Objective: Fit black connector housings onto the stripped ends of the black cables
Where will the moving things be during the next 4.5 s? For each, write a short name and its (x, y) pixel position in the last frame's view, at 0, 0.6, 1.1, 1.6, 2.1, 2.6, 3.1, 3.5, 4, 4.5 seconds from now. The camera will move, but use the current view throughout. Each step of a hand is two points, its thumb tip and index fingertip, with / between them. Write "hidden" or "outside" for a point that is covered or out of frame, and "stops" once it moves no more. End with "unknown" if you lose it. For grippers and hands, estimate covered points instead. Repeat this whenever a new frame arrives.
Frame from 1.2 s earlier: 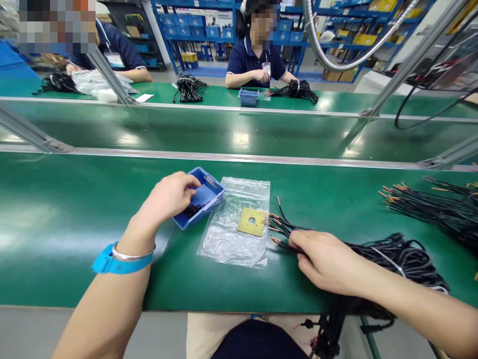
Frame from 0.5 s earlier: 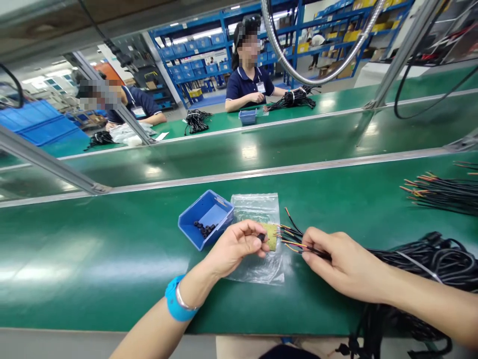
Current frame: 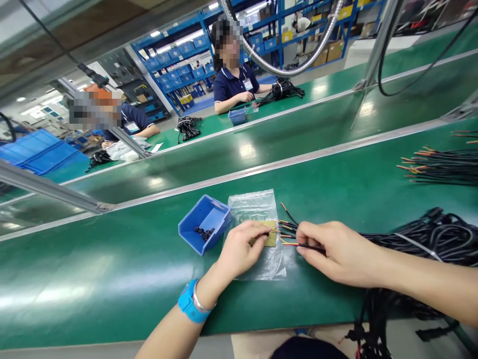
small black connector housing: (264, 236) (273, 236) (272, 242) (271, 249) (270, 255) (289, 245) (294, 239) (293, 240) (290, 238) (294, 244)
black cable with stripped end: (306, 246) (313, 240) (302, 238) (304, 237) (314, 239) (316, 235) (319, 239) (317, 235) (317, 240) (317, 239)
left hand: (263, 236)/(273, 230) (274, 241)/(272, 224) (272, 268)/(281, 269) (249, 275)/(264, 278) (266, 257)/(274, 256) (296, 250)/(288, 241) (298, 242)/(291, 234) (298, 244)/(291, 236) (296, 242)/(290, 235) (302, 248)/(294, 240)
right hand: (303, 248)/(305, 251) (305, 240)/(304, 246) (303, 241)/(307, 245) (303, 240)/(309, 246) (323, 241)/(323, 249) (318, 238)/(321, 244) (324, 237)/(337, 249) (322, 232)/(332, 246) (322, 236)/(333, 250) (322, 236)/(332, 250)

